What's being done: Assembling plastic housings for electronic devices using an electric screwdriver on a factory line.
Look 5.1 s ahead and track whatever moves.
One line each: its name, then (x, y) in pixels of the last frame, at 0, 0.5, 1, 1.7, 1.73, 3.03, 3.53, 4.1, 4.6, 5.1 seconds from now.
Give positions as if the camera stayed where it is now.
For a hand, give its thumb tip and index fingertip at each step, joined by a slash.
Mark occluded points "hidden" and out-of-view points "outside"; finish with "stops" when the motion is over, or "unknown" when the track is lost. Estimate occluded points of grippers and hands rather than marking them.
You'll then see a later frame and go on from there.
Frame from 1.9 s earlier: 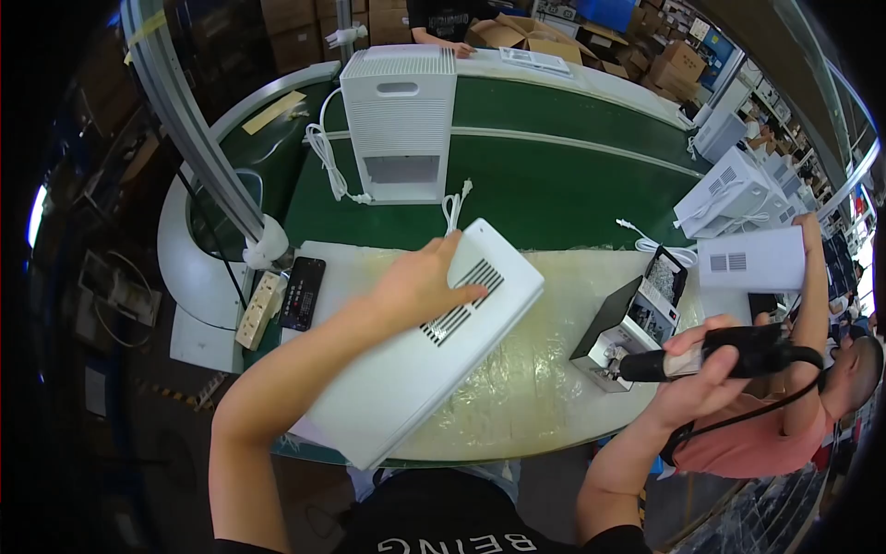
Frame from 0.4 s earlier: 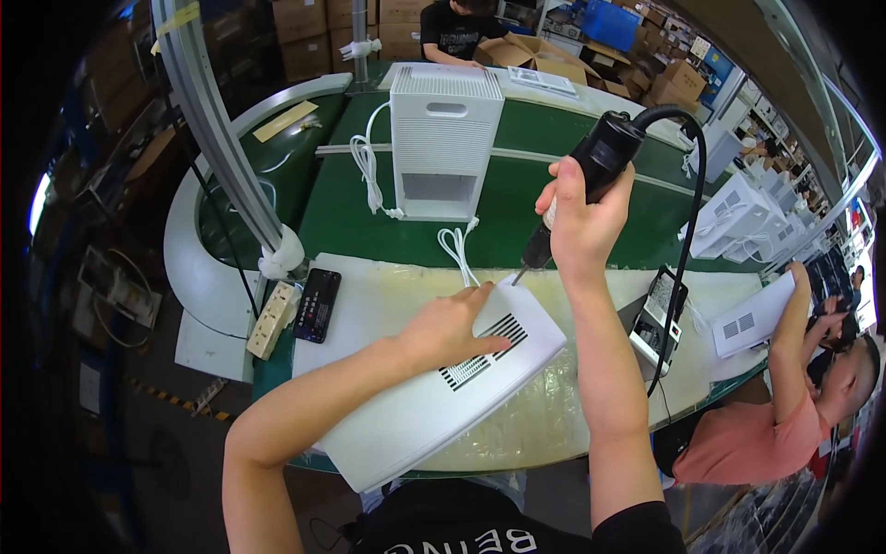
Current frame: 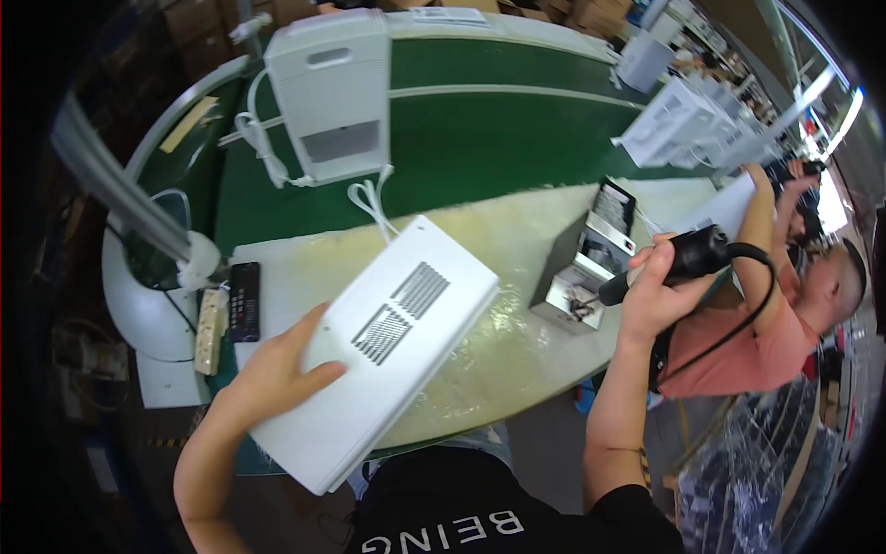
white plastic appliance housing with vents: (377, 349) (372, 359) (352, 382) (343, 378) (344, 377) (345, 379) (343, 380) (347, 376) (377, 359) (350, 378)
black corded electric screwdriver: (664, 267) (633, 299) (287, 261) (382, 300) (381, 300) (260, 242) (246, 222) (242, 216) (686, 291) (672, 286)
left hand: (342, 368)/(326, 304) (347, 372)/(335, 317) (347, 371)/(331, 314) (328, 346)/(329, 325) (327, 346)/(328, 328) (341, 361)/(327, 316) (341, 364)/(328, 318) (340, 362)/(328, 320) (240, 405)/(277, 413) (118, 310)/(158, 346)
right hand: (667, 244)/(695, 233) (655, 277)/(668, 241) (222, 296)/(344, 67) (472, 323)/(477, 101) (472, 328)/(478, 100) (205, 270)/(296, 75) (205, 249)/(262, 103) (206, 242)/(240, 123) (704, 265)/(702, 255) (670, 269)/(691, 265)

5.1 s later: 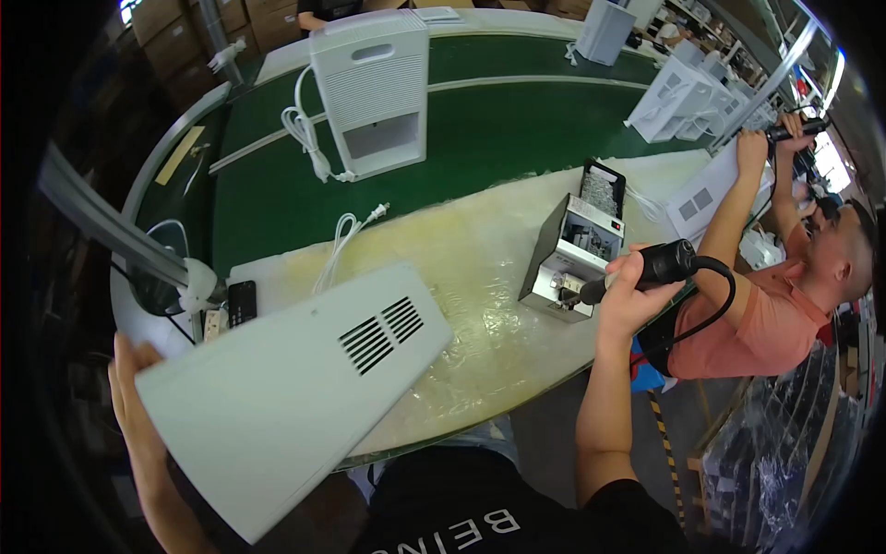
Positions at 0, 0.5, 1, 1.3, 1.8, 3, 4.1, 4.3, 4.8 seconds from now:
white plastic appliance housing with vents: (312, 381) (398, 294) (384, 287) (375, 285) (368, 289) (341, 291) (340, 283) (350, 293) (357, 309)
black corded electric screwdriver: (640, 271) (813, 222) outside outside outside (806, 307) (95, 89) (102, 77) (703, 327)
left hand: (122, 338)/(155, 363) (451, 207)/(418, 179) (451, 213)/(427, 184) (442, 213)/(416, 185) (427, 208)/(400, 188) (270, 252)/(277, 204) (280, 252)/(285, 208) (263, 245)/(283, 212) (238, 332)/(255, 307)

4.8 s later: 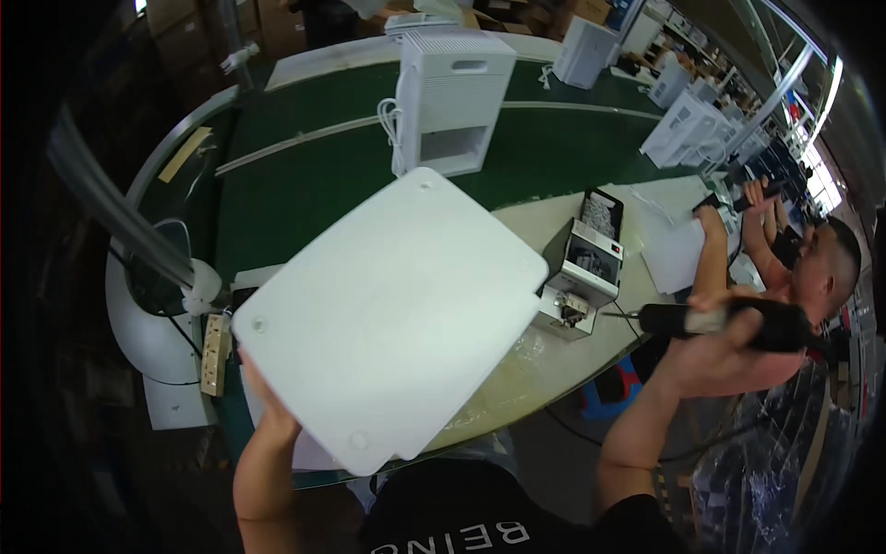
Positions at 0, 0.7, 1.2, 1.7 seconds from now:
white plastic appliance housing with vents: (388, 321) (415, 283) (425, 291) (421, 305)
black corded electric screwdriver: (723, 321) (652, 310) (586, 177) (445, 116)
left hand: (260, 341)/(277, 316) (422, 201)/(405, 189) (426, 282)/(391, 245) (429, 283)/(396, 241)
right hand: (760, 308)/(753, 287) (670, 292)/(688, 265) (613, 133)/(637, 102) (422, 93)/(451, 81)

